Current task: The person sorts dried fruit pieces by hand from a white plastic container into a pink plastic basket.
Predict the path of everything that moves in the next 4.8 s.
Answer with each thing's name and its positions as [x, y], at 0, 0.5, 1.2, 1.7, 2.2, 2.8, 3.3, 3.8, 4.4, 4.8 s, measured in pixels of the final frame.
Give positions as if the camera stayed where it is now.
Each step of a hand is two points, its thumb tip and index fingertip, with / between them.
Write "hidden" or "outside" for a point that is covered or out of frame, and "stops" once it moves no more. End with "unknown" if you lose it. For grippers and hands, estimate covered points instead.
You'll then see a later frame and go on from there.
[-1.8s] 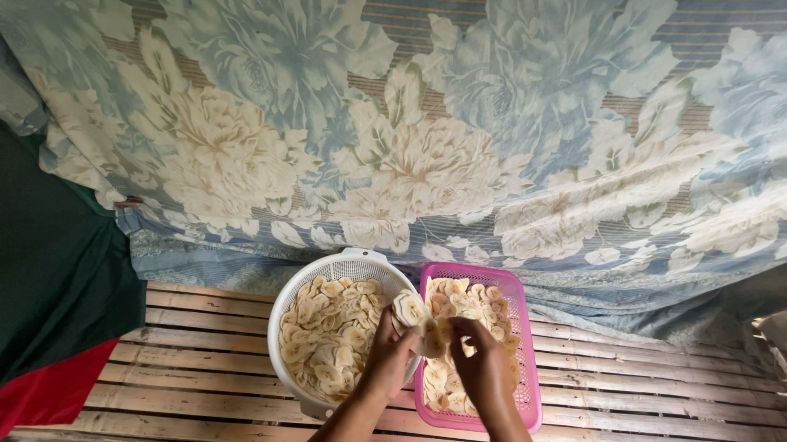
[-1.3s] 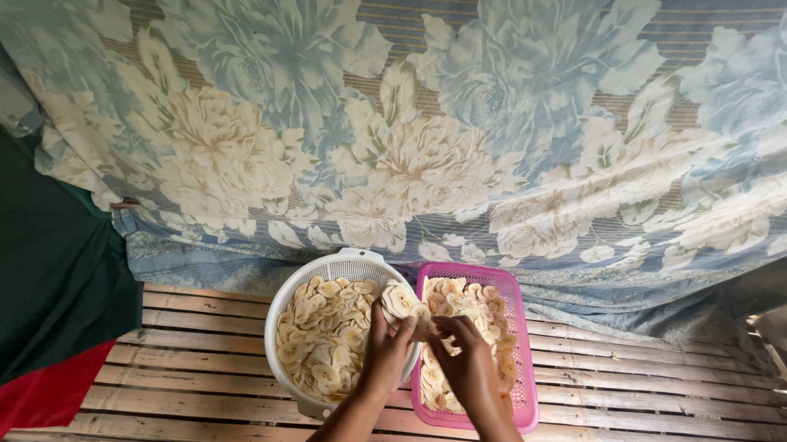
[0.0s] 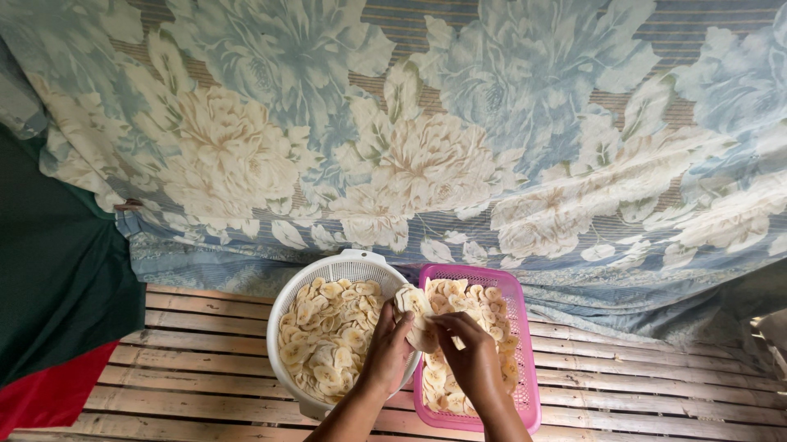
left hand: [409, 315]/[413, 297] [420, 321]/[414, 298] [421, 338]/[416, 305] [408, 321]/[407, 296] [426, 335]/[419, 302] [402, 317]/[408, 295] [423, 334]/[416, 302] [419, 334]/[415, 303] [387, 317]/[392, 294] [417, 332]/[413, 303]
right hand: [438, 332]/[435, 320] [442, 321]/[446, 311] [429, 330]/[431, 308] [476, 319]/[472, 301] [429, 322]/[433, 310] [471, 322]/[469, 318] [428, 325]/[434, 309] [424, 329]/[428, 311] [472, 320]/[470, 304] [416, 327]/[424, 312]

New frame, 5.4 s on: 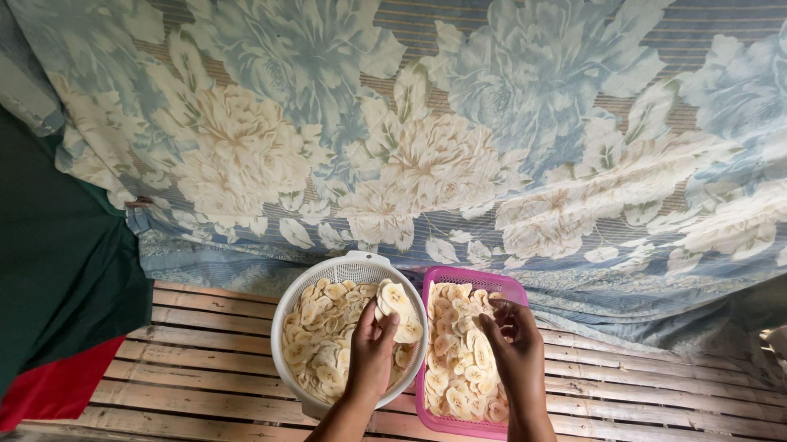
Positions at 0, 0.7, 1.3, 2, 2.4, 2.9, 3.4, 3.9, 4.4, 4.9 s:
clump of banana slices: [397, 311] [413, 318] [422, 314] [420, 321] [410, 319] [406, 323] [399, 317] [410, 311] [403, 313] [424, 340]
left hand: [396, 315]/[393, 293] [409, 328]/[407, 306] [421, 341]/[415, 312] [405, 325]/[404, 300] [394, 324]/[395, 300] [405, 333]/[407, 314] [383, 320]/[383, 298] [414, 332]/[411, 310] [401, 326]/[384, 299] [419, 346]/[416, 310]
right hand: [482, 319]/[490, 306] [462, 322]/[458, 312] [423, 325]/[431, 313] [446, 330]/[448, 312] [452, 318]/[451, 313] [415, 324]/[415, 318] [474, 308]/[468, 307] [410, 319]/[422, 306] [461, 310]/[464, 303] [466, 300]/[462, 297]

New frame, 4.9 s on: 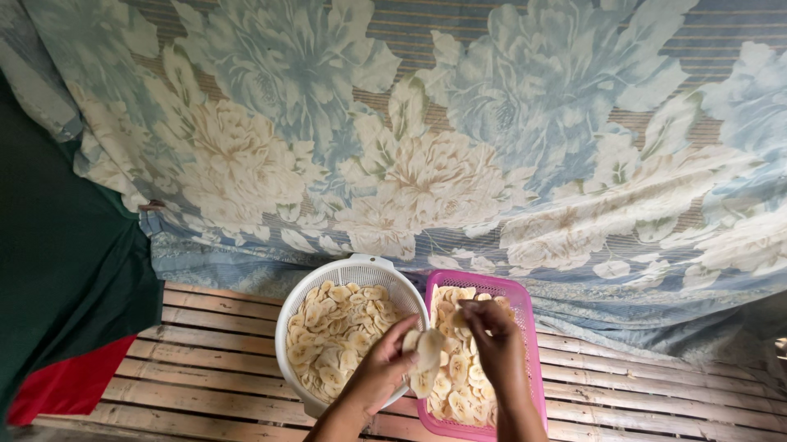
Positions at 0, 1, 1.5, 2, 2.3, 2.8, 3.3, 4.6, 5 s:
clump of banana slices: [423, 350] [400, 322] [386, 314] [403, 324] [402, 324] [402, 329] [399, 321] [415, 312] [421, 320]
left hand: [417, 356]/[416, 318] [398, 335]/[396, 309] [381, 326]/[371, 299] [399, 338]/[400, 319] [396, 338]/[396, 318] [400, 340]/[400, 326] [401, 328]/[398, 318] [419, 326]/[417, 302] [413, 318]/[416, 303]
right hand: [465, 311]/[462, 308] [418, 326]/[416, 316] [436, 329]/[435, 315] [406, 331]/[413, 327] [412, 333]/[415, 324] [413, 328]/[413, 330] [420, 328]/[420, 316] [428, 315]/[430, 300] [442, 318]/[438, 304]

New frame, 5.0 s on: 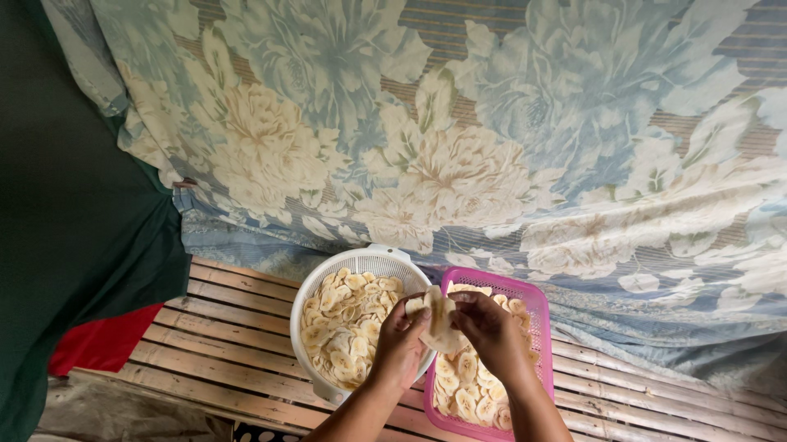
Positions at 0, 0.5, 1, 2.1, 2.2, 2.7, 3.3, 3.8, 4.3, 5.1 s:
clump of banana slices: [434, 317] [432, 314] [423, 308] [427, 318] [417, 314] [428, 310] [429, 310] [444, 308] [430, 306] [438, 305]
left hand: [427, 314]/[431, 299] [417, 318]/[427, 289] [416, 327]/[425, 293] [419, 324]/[421, 302] [404, 314]/[407, 289] [416, 320]/[430, 294] [428, 327]/[429, 290] [433, 331]/[439, 299] [419, 305]/[423, 281] [426, 311]/[433, 288]
right hand: [456, 317]/[453, 302] [464, 321]/[458, 302] [421, 324]/[428, 319] [463, 324]/[467, 303] [490, 325]/[489, 310] [426, 323]/[436, 312] [436, 329]/[439, 319] [448, 308]/[455, 295] [467, 303]/[465, 293] [432, 323]/[443, 320]

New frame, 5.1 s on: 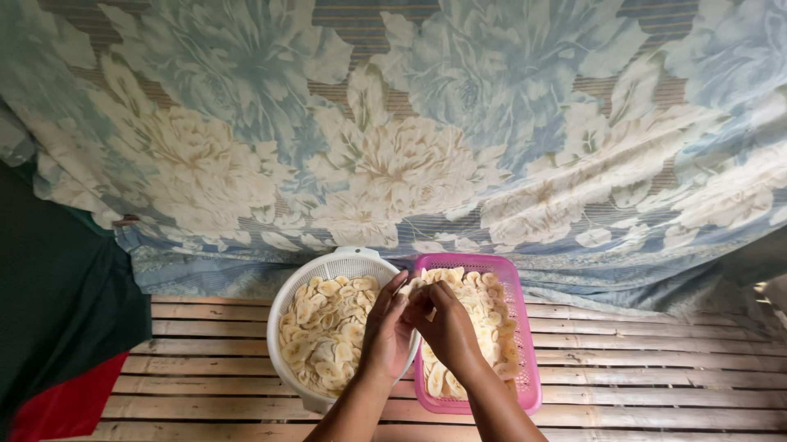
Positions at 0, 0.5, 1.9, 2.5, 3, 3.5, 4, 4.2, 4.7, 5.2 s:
clump of banana slices: [411, 291] [411, 303] [423, 303] [424, 316] [422, 313] [422, 311] [429, 313] [429, 314] [410, 303] [422, 307]
left hand: [400, 300]/[404, 275] [394, 300]/[397, 277] [405, 305]/[420, 293] [400, 298]/[419, 287] [411, 322]/[404, 273] [414, 325]/[409, 279] [423, 335]/[420, 285] [420, 334]/[417, 287] [396, 312]/[397, 283] [408, 319]/[404, 290]
right hand: [409, 310]/[418, 304] [446, 302]/[446, 299] [419, 319]/[418, 303] [447, 305]/[452, 297] [459, 307]/[459, 305] [424, 337]/[431, 323] [429, 344]/[437, 326] [429, 343]/[438, 331] [461, 341]/[460, 326] [427, 336]/[433, 322]

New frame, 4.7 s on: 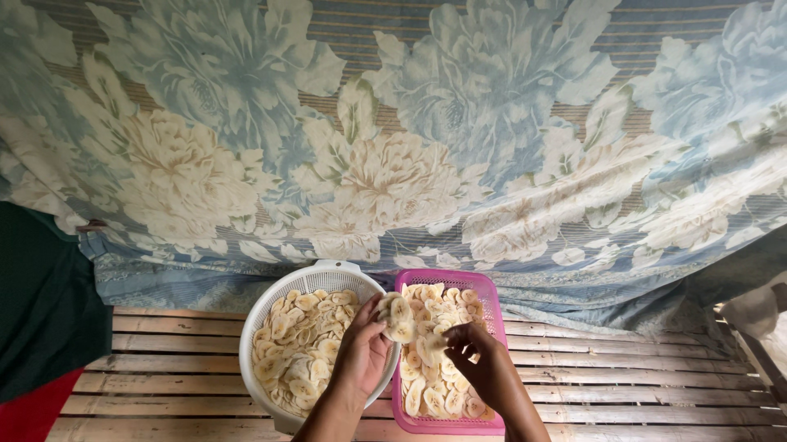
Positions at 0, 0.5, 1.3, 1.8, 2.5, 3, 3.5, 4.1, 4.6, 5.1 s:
clump of banana slices: [396, 316] [407, 320] [399, 321] [410, 324] [403, 289] [402, 301] [410, 308] [426, 294] [414, 302] [420, 308]
left hand: [382, 324]/[383, 295] [393, 332]/[389, 302] [397, 323]/[395, 313] [400, 316]/[402, 310] [401, 304]/[394, 269] [402, 305]/[402, 283] [425, 316]/[415, 293] [430, 303]/[422, 283] [401, 295]/[408, 279] [402, 301]/[413, 289]
right hand: [446, 354]/[446, 339] [413, 349]/[419, 335] [407, 349]/[415, 331] [419, 354]/[428, 351] [419, 291]/[419, 282] [458, 299]/[453, 291] [435, 320]/[437, 302] [449, 299]/[450, 278] [445, 304]/[446, 293] [440, 306]/[437, 302]

